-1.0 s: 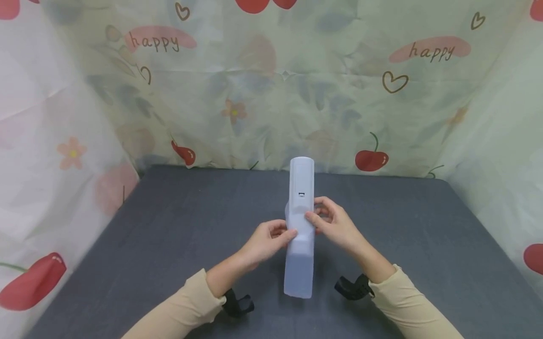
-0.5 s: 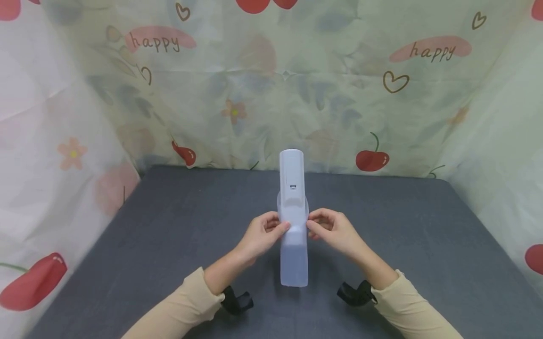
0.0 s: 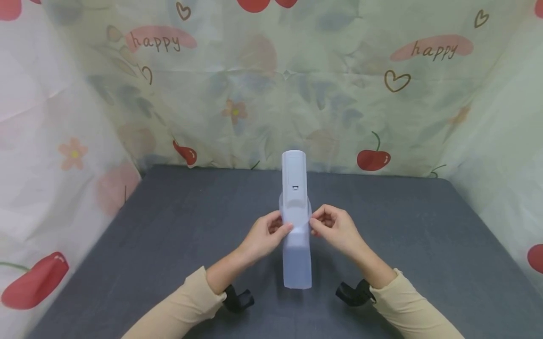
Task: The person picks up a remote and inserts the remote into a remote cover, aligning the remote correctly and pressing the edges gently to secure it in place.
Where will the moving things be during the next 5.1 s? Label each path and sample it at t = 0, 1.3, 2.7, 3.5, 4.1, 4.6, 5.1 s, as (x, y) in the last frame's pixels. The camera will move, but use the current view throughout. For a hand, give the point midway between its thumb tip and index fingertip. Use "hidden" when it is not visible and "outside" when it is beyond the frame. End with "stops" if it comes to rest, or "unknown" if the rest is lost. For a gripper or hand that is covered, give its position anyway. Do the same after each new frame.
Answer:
white remote control: (295, 201) (300, 204) (303, 198) (306, 198) (294, 195) stops
right hand: (309, 220) (306, 202) (308, 197) (310, 195) (308, 216) stops

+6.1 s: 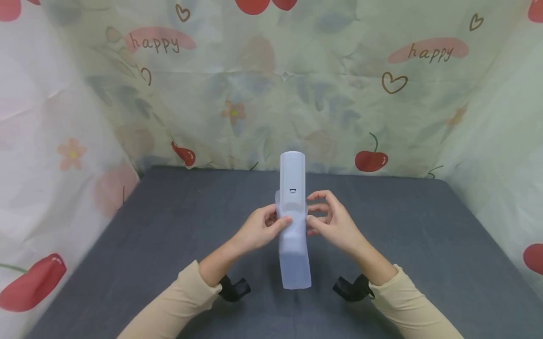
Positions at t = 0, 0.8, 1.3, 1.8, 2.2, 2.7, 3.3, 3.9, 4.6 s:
white remote control: (293, 203) (309, 196) (306, 200) (301, 202) (301, 203) (295, 207) (287, 199) stops
translucent silicone remote cover: (294, 240) (301, 228) (298, 232) (294, 234) (293, 234) (291, 238) (290, 229) (291, 230) (289, 235)
left hand: (291, 216) (288, 216) (288, 215) (285, 213) (285, 213) (292, 216) (286, 208) stops
right hand: (306, 206) (312, 191) (309, 194) (305, 196) (304, 197) (300, 201) (302, 218) stops

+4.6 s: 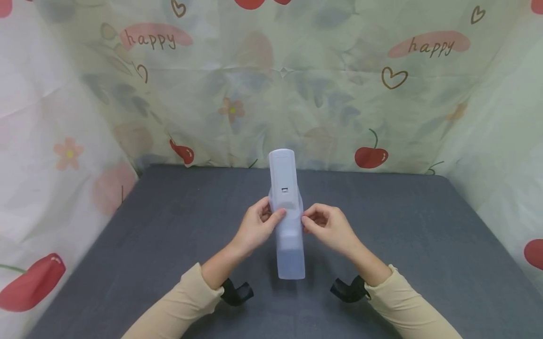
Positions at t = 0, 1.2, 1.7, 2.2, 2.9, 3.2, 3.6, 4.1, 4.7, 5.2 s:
white remote control: (286, 201) (287, 205) (292, 210) (301, 205) (307, 195) (305, 199) (304, 201) (305, 202) (286, 199) (287, 200)
translucent silicone remote cover: (288, 233) (288, 236) (290, 240) (295, 231) (296, 224) (293, 226) (291, 227) (295, 228) (289, 229) (290, 230)
left hand: (284, 203) (286, 208) (290, 212) (286, 208) (285, 216) (283, 216) (283, 216) (287, 215) (286, 211) (287, 211)
right hand: (301, 218) (300, 216) (298, 205) (304, 197) (308, 187) (306, 188) (304, 190) (304, 195) (304, 200) (301, 214)

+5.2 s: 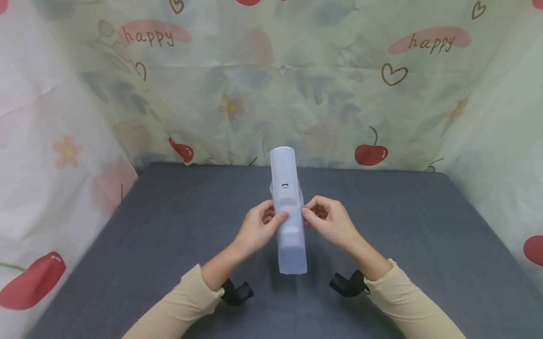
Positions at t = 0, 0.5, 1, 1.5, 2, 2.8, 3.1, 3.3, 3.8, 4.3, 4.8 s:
white remote control: (287, 198) (291, 197) (291, 198) (298, 204) (301, 202) (298, 207) (298, 204) (297, 208) (291, 202) (294, 205) (295, 207)
left hand: (287, 208) (289, 210) (290, 211) (293, 218) (285, 208) (284, 205) (287, 203) (292, 208) (288, 203) (290, 206) (291, 207)
right hand: (301, 212) (304, 205) (304, 202) (302, 192) (306, 190) (302, 193) (302, 192) (301, 192) (305, 206) (307, 202) (307, 199)

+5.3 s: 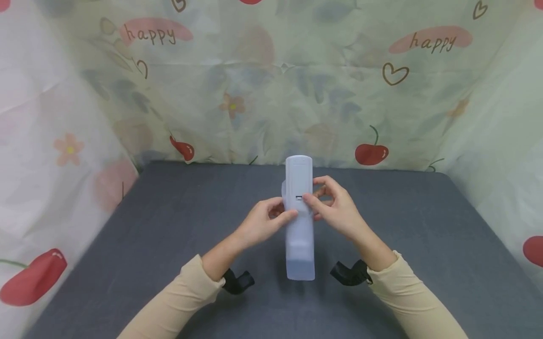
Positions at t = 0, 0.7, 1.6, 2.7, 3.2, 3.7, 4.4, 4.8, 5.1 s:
white remote control: (300, 209) (300, 209) (304, 196) (289, 216) (296, 218) (293, 219) stops
translucent silicone remote cover: (299, 232) (298, 230) (301, 210) (288, 198) (297, 204) (294, 207) stops
left hand: (295, 207) (287, 204) (285, 208) (283, 201) (288, 207) stops
right hand: (305, 189) (306, 190) (310, 196) (301, 229) (302, 202) (297, 207) (307, 189) (307, 193) (305, 195)

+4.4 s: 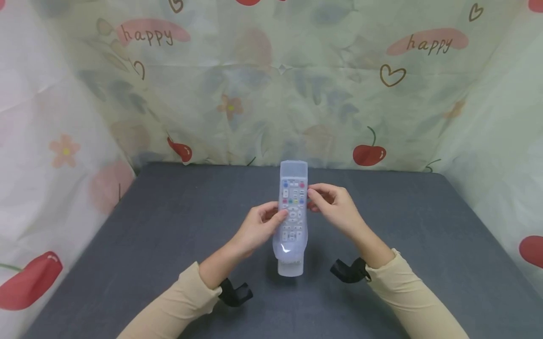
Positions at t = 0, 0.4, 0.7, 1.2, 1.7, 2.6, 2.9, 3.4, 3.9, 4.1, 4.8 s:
left hand: (288, 208) (288, 207) (287, 205) (287, 207) (285, 206) (280, 200) (282, 201) (276, 191) (276, 193) (276, 194) (274, 203)
right hand: (305, 190) (305, 194) (302, 196) (305, 198) (304, 202) (294, 200) (290, 204) (295, 204) (293, 206) stops

